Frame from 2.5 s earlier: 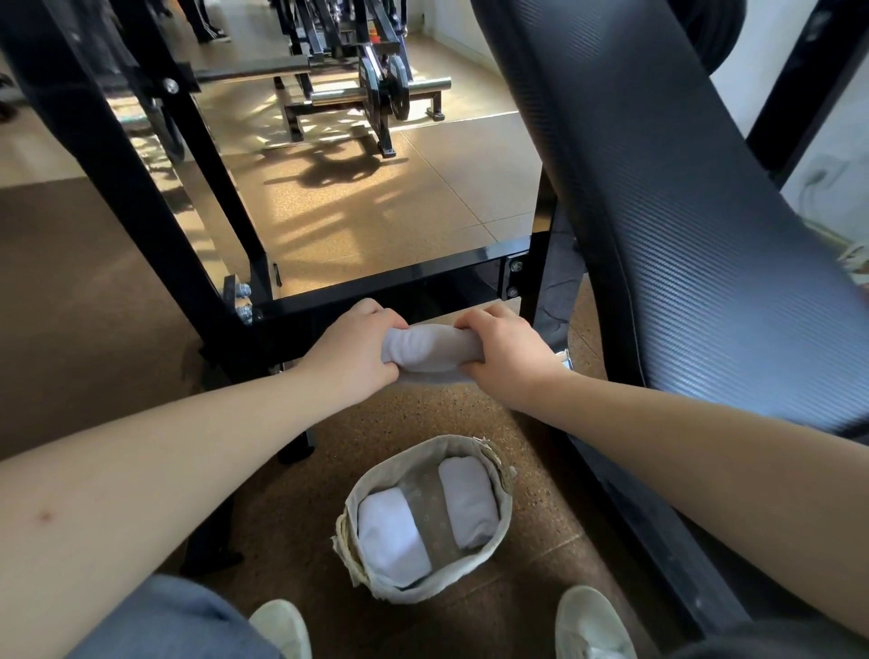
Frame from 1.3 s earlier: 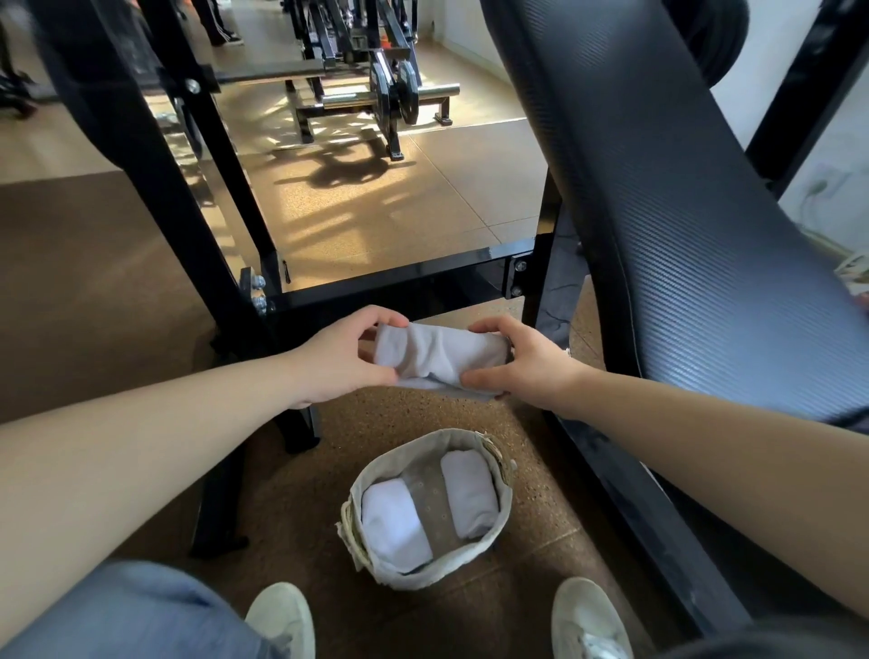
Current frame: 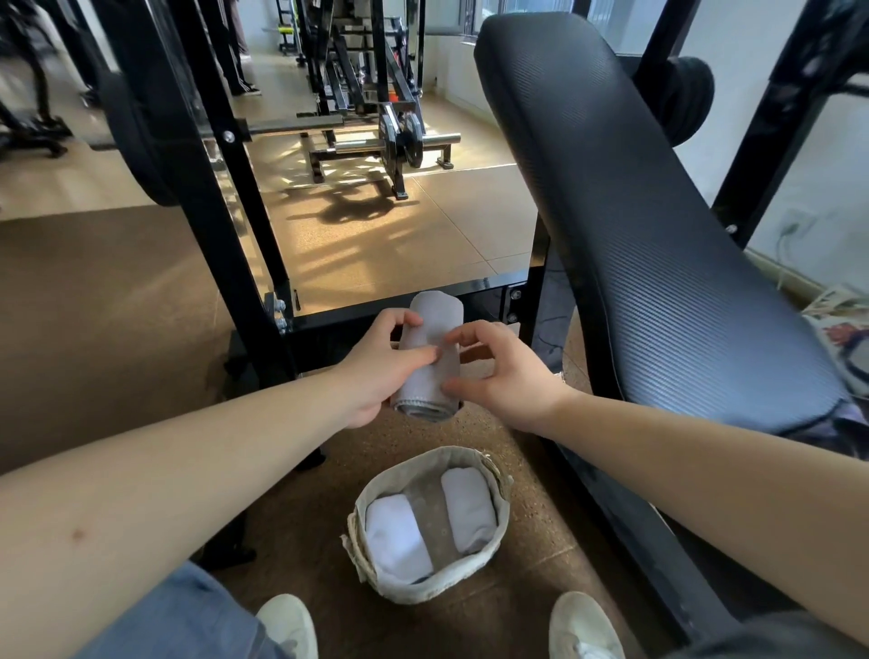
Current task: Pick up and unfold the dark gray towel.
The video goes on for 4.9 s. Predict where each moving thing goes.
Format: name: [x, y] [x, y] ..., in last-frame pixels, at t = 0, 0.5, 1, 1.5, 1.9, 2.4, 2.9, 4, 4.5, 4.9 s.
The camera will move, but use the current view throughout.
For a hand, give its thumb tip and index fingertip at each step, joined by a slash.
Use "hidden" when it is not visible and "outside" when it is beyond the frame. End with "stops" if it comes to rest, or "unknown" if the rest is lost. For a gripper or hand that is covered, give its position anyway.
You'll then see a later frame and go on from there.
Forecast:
light gray towel: [430, 356] [442, 383] [430, 465] [434, 508] [429, 518] [427, 515] [425, 516] [441, 538] stops
dark purple-gray towel: [842, 428] [842, 428] [842, 428] [842, 428] [842, 428] [842, 428] [842, 428] [842, 428] [842, 428] outside
left hand: [437, 348]/[423, 318] [445, 390]/[442, 333] [423, 478]/[413, 424] [404, 561]/[410, 542] [405, 556]/[416, 526] [399, 560]/[414, 528] [397, 562]/[414, 521] [465, 437]/[479, 413] [649, 436]/[668, 413] [767, 473]/[784, 443]
right hand: [443, 382]/[445, 336] [445, 396]/[443, 341] [441, 472]/[424, 424] [445, 513]/[425, 474] [451, 523]/[424, 488] [431, 536]/[417, 509] [431, 540]/[413, 505] [499, 416]/[482, 371] [686, 411]/[666, 351] [850, 473]/[813, 439]

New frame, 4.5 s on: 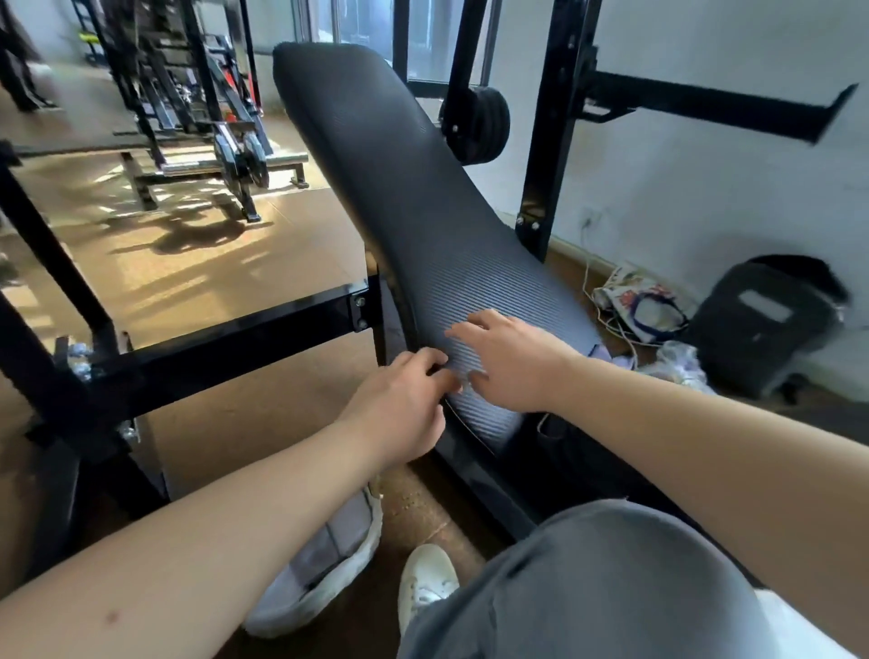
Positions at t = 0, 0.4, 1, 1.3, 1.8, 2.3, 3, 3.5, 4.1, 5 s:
dark purple-gray towel: [591, 428] [606, 440] [637, 426] [628, 412] [589, 387] [586, 398] [565, 401] [570, 400] [557, 390] [542, 395]
crumpled dark purple-gray towel: hidden hidden hidden hidden hidden hidden hidden hidden [588, 468] [607, 429]
left hand: [442, 400]/[457, 378] [528, 408]/[539, 383] [597, 413]/[576, 380] [577, 356]/[565, 364] [581, 357]/[562, 323] [536, 343]/[528, 334] [505, 316]/[516, 321] [563, 345]/[523, 288] [505, 365]/[504, 320] [477, 338]/[477, 331]
right hand: [466, 373]/[449, 327] [579, 395]/[563, 376] [620, 345]/[611, 355] [633, 326]/[635, 336] [621, 296]/[617, 314] [609, 303]/[608, 313] [566, 327]/[551, 311] [565, 297]/[564, 291] [547, 372]/[565, 342] [617, 387]/[620, 383]

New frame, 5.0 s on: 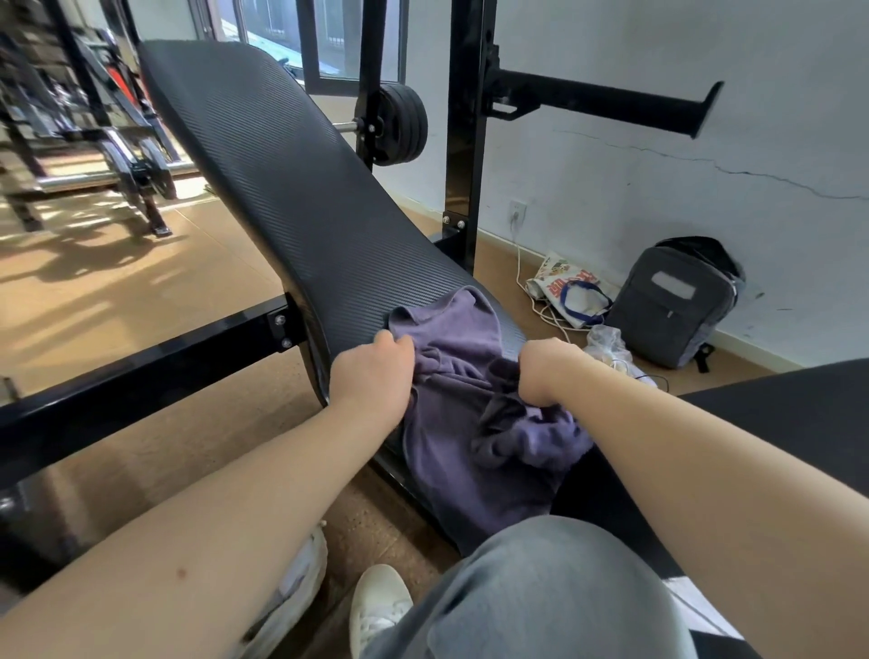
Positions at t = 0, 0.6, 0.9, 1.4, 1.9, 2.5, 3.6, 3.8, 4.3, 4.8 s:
dark purple-gray towel: [462, 408] [460, 397] [469, 406] [442, 392] [423, 396] [411, 380] [344, 282] [325, 254] [285, 209] [286, 190]
crumpled dark purple-gray towel: [530, 432] [528, 453] [528, 463] [532, 447] [523, 459] stops
left hand: [394, 355]/[395, 346] [461, 449]/[455, 386] [458, 458]/[437, 421] [413, 352]/[392, 338] [391, 359]/[387, 337] [352, 313]/[363, 287] [203, 220]/[220, 221] [188, 188]/[232, 191] [185, 140]/[206, 130] [186, 109]/[198, 97]
right hand: [536, 388]/[538, 384] [487, 433]/[502, 384] [503, 432]/[505, 386] [533, 408]/[522, 379] [443, 357]/[449, 303] [396, 267]/[390, 250] [394, 164]/[390, 160] [374, 140]/[368, 138] [337, 124]/[321, 116] [344, 98]/[331, 100]

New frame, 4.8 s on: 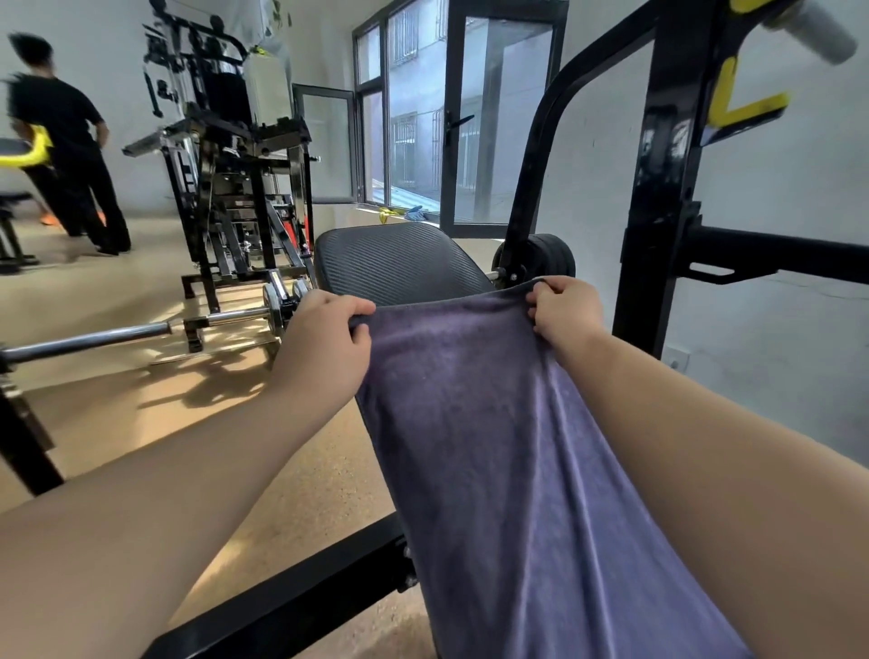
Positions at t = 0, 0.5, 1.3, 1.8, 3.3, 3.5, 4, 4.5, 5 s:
dark purple-gray towel: [502, 489] [515, 493] [619, 626] [619, 626] outside outside outside outside outside
left hand: [356, 317]/[370, 299] [339, 307]/[362, 306] [477, 422]/[480, 401] outside/[702, 619] outside outside outside outside outside
right hand: [538, 286]/[522, 289] [520, 321]/[515, 304] [578, 412]/[573, 380] outside/[715, 624] outside outside outside outside outside

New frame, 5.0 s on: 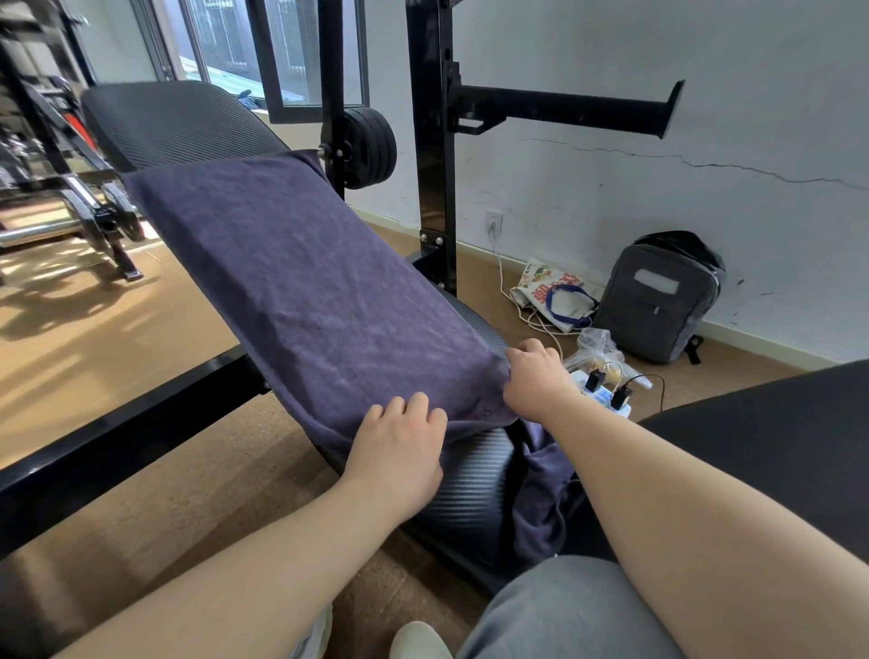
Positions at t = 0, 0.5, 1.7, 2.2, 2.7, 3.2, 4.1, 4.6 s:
dark purple-gray towel: [319, 299] [324, 310] [319, 305] [325, 306] [311, 283] [290, 257] [273, 252] [275, 254]
left hand: [437, 442]/[433, 424] [435, 430]/[418, 435] [419, 449]/[432, 426] [351, 400]/[361, 399] [264, 309]/[265, 303] [192, 241]/[199, 233] [128, 157]/[142, 163] [128, 178]/[134, 173]
right hand: [512, 380]/[510, 362] [481, 401]/[463, 355] [508, 372]/[483, 345] [501, 332]/[487, 322] [465, 270]/[464, 258] [407, 189]/[397, 185] [325, 131]/[318, 136] [309, 160]/[308, 154]

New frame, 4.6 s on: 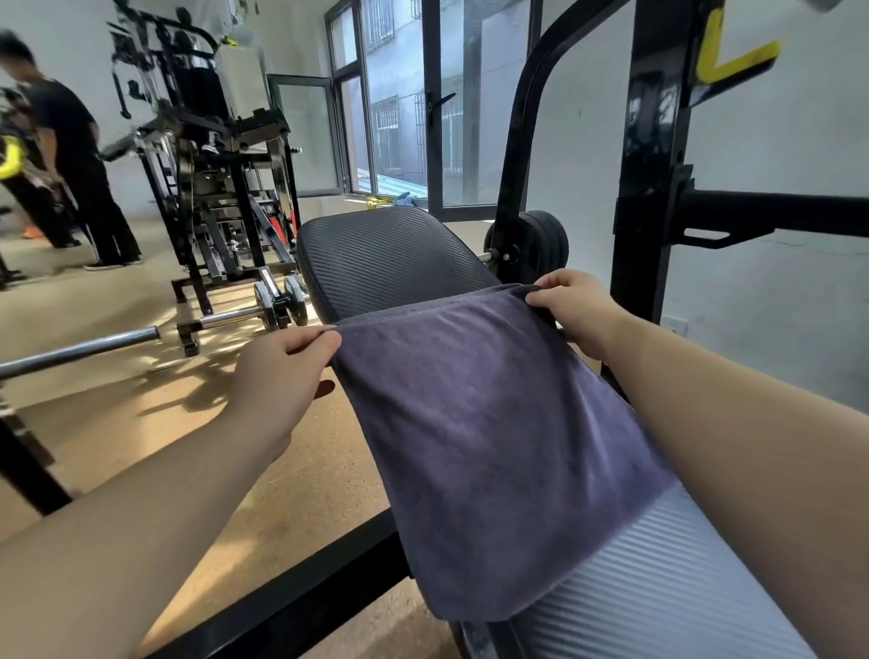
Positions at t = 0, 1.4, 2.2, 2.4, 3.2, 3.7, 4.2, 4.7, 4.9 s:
dark purple-gray towel: [489, 442] [435, 487] outside outside outside outside outside outside outside
left hand: [331, 332]/[336, 324] [2, 261]/[14, 274] outside outside outside outside outside outside outside
right hand: [529, 299]/[530, 293] [671, 199]/[640, 193] [452, 421]/[451, 409] [401, 460]/[403, 450] [345, 611]/[338, 614] [361, 631]/[372, 658] outside outside outside

